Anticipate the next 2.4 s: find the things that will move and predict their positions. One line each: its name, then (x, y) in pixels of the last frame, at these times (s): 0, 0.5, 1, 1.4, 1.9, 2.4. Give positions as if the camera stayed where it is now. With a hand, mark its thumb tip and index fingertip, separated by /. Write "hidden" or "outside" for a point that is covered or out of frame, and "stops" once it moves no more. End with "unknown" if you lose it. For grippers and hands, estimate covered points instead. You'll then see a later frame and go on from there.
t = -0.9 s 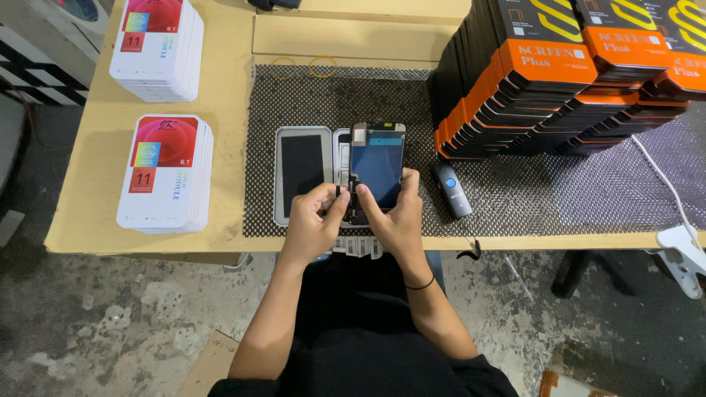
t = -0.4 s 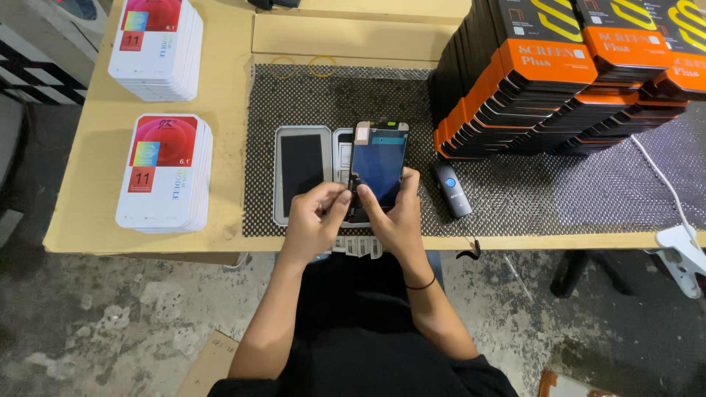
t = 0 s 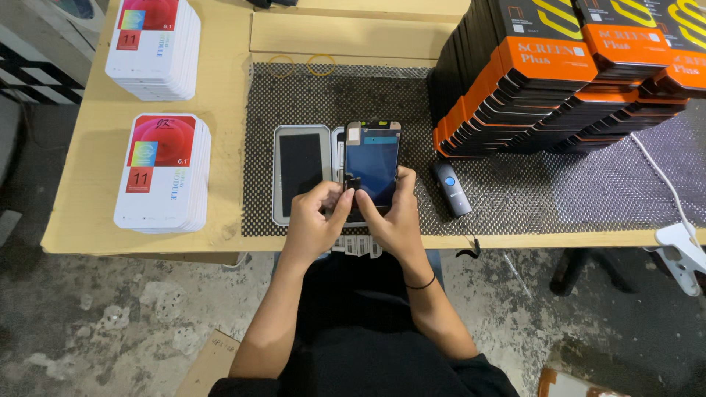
left hand: (352, 193)/(351, 203) (350, 191)/(351, 201) (340, 185)/(340, 198) (335, 185)/(340, 204) (338, 185)/(342, 198) (331, 187)/(341, 211)
right hand: (362, 190)/(386, 172) (368, 191)/(387, 175) (378, 193)/(389, 172) stops

